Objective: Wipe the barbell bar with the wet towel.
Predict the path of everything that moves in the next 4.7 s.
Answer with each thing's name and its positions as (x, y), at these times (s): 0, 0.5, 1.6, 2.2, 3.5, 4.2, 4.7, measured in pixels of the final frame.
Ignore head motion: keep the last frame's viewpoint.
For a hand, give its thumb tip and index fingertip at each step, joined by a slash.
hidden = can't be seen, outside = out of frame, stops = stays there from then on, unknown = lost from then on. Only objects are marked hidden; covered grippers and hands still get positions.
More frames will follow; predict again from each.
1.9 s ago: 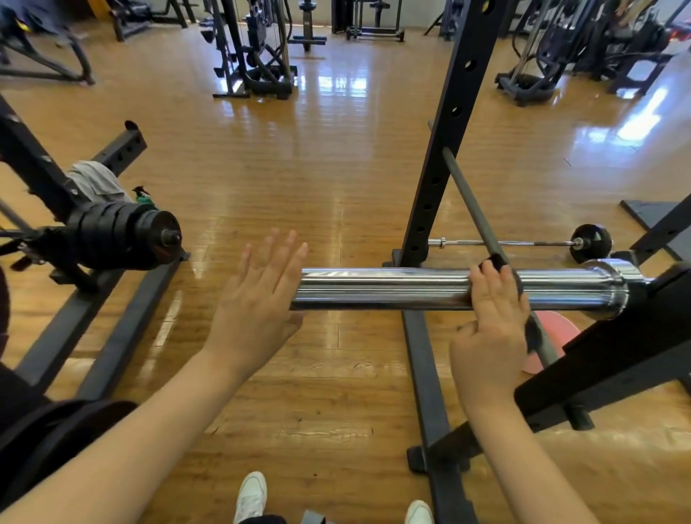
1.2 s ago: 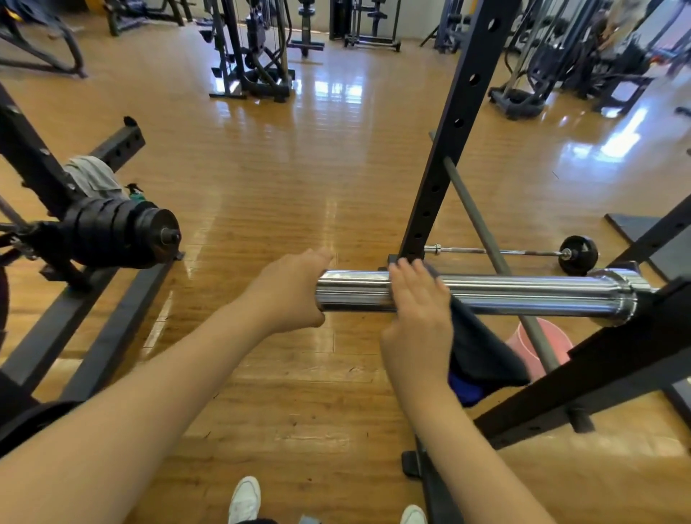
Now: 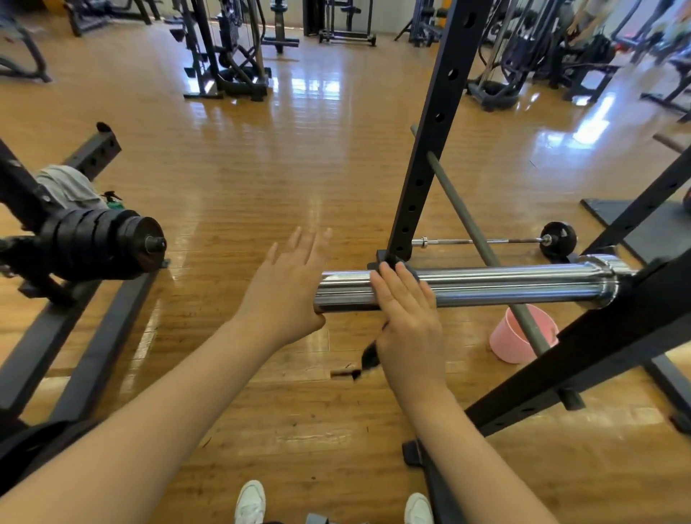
black and blue towel: (375, 348) (450, 321) (436, 279) (471, 270) (400, 278) (467, 314) (458, 270)
left hand: (321, 310)/(327, 221) (303, 273)/(320, 239) (296, 300)/(317, 250) (303, 306)/(329, 242) (316, 301)/(330, 241) (322, 308)/(322, 234) (320, 309)/(333, 234)
right hand: (400, 309)/(382, 268) (414, 314)/(403, 267) (435, 316)/(426, 274) (459, 312)/(460, 270) (393, 304)/(377, 273) (433, 310)/(428, 269) (438, 317)/(441, 271)

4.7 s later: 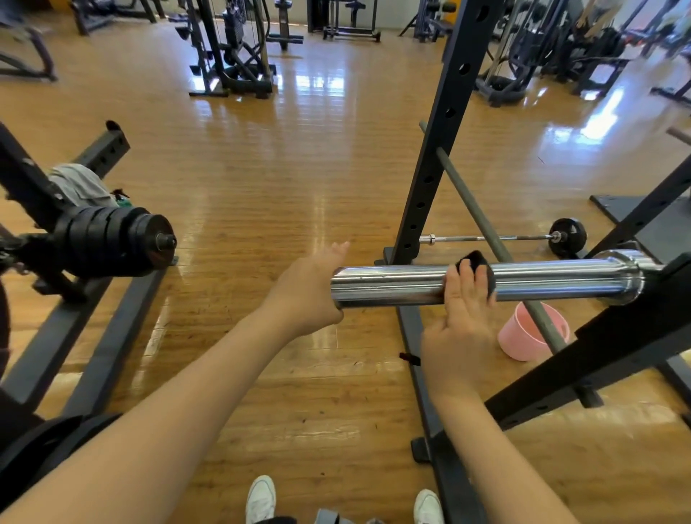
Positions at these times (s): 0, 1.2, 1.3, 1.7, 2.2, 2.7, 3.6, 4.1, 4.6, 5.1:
black and blue towel: (479, 266) (466, 352) (429, 278) (487, 356) (510, 348) (560, 341) (380, 315) (514, 337) (526, 327) (382, 334)
left hand: (339, 305)/(351, 230) (328, 300)/(345, 259) (328, 300)/(345, 257) (329, 303)/(346, 257) (328, 301)/(344, 256) (330, 301)/(343, 250) (332, 301)/(343, 249) (330, 299)/(344, 249) (325, 310)/(331, 237) (329, 307)/(354, 259)
right hand: (458, 313)/(462, 267) (413, 309)/(403, 268) (415, 302)/(405, 268) (430, 309)/(421, 270) (453, 304)/(447, 264) (508, 302)/(509, 264) (397, 296)/(385, 269) (474, 303)/(470, 260) (478, 302)/(471, 262) (412, 303)/(397, 261)

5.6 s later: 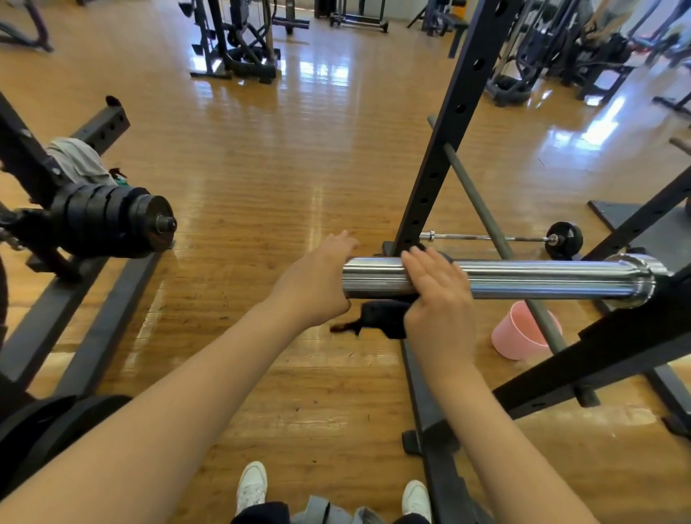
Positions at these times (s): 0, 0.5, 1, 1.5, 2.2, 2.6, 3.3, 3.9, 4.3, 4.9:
black and blue towel: (389, 313) (353, 330) (411, 285) (380, 368) (390, 328) (356, 266) (384, 264) (410, 301) (437, 326) (429, 321)
left hand: (349, 293)/(358, 233) (332, 284)/(346, 224) (339, 275)/(345, 223) (317, 300)/(317, 245) (333, 305)/(319, 244) (334, 294)/(328, 242) (347, 310)/(332, 238) (313, 296)/(303, 247) (339, 310)/(337, 245) (336, 280)/(349, 240)
right hand: (423, 292)/(411, 252) (383, 292)/(365, 251) (364, 291)/(352, 247) (346, 280)/(323, 255) (404, 303)/(388, 261) (368, 308)/(350, 264) (376, 303)/(359, 263) (369, 301)/(353, 260) (467, 304)/(465, 257) (466, 291)/(447, 254)

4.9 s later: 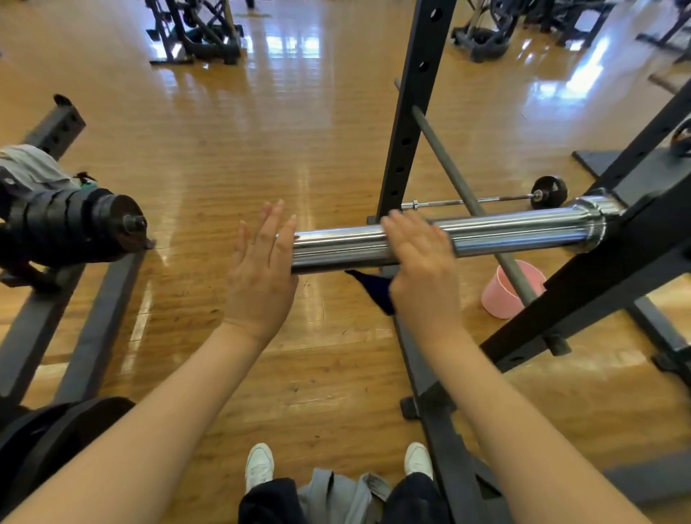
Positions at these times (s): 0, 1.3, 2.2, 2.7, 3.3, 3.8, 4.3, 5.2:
black and blue towel: (379, 290) (312, 304) (315, 281) (276, 267) (271, 263) (332, 265) (296, 276) (302, 286)
left hand: (285, 258)/(287, 216) (253, 295)/(261, 227) (311, 281)/(288, 226) (269, 272)/(262, 227) (317, 271)/(329, 229) (322, 258)/(319, 214) (279, 286)/(279, 257) (307, 268)/(313, 237)
right hand: (412, 255)/(392, 218) (344, 278)/(329, 233) (301, 293)/(293, 227) (302, 274)/(296, 233) (377, 253)/(376, 216) (319, 267)/(321, 219) (311, 270)/(301, 227) (315, 267)/(308, 228)

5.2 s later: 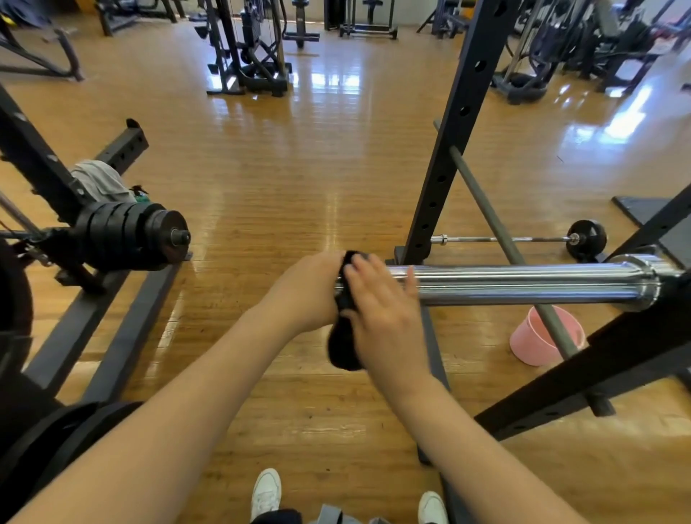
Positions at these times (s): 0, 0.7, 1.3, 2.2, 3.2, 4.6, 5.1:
black and blue towel: (345, 319) (448, 308) (561, 303) (556, 308) (525, 277) (658, 378) (626, 362)
left hand: (349, 301)/(358, 272) (413, 289)/(410, 215) (503, 286)/(509, 212) (507, 288)/(510, 219) (580, 338)/(557, 290) (666, 372)/(651, 343) (624, 352)/(616, 332)
right hand: (360, 302)/(356, 264) (472, 292)/(465, 262) (580, 293)/(567, 258) (568, 298)/(560, 263) (542, 350)/(512, 314) (657, 370)/(642, 353) (634, 353)/(626, 341)

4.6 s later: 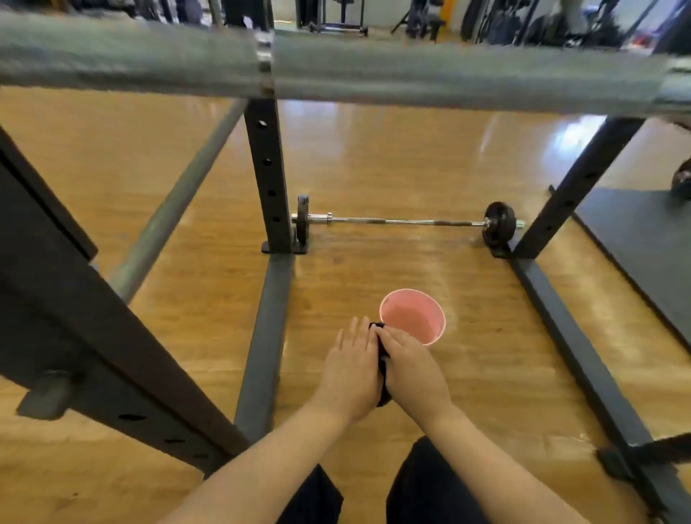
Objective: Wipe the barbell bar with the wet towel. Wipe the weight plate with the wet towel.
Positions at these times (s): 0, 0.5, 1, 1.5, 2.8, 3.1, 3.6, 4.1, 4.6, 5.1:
black and blue towel: (382, 365) (437, 353) (511, 306) (500, 261) (466, 203) (446, 192) (427, 202) (434, 224) (435, 225) (424, 228)
left hand: (384, 355)/(376, 310) (427, 338)/(422, 310) (495, 294)/(489, 271) (498, 250)/(494, 234) (460, 196)/(452, 185) (441, 189)/(432, 179) (411, 203)/(405, 190) (420, 224)/(417, 211) (410, 227)/(405, 212) (403, 226)/(402, 212)
right hand: (383, 354)/(370, 327) (446, 341)/(439, 324) (516, 294)/(513, 278) (498, 262)/(496, 244) (467, 196)/(460, 189) (446, 186)/(438, 180) (430, 196)/(421, 195) (440, 225)/(434, 221) (441, 227)/(435, 221) (431, 227)/(425, 221)

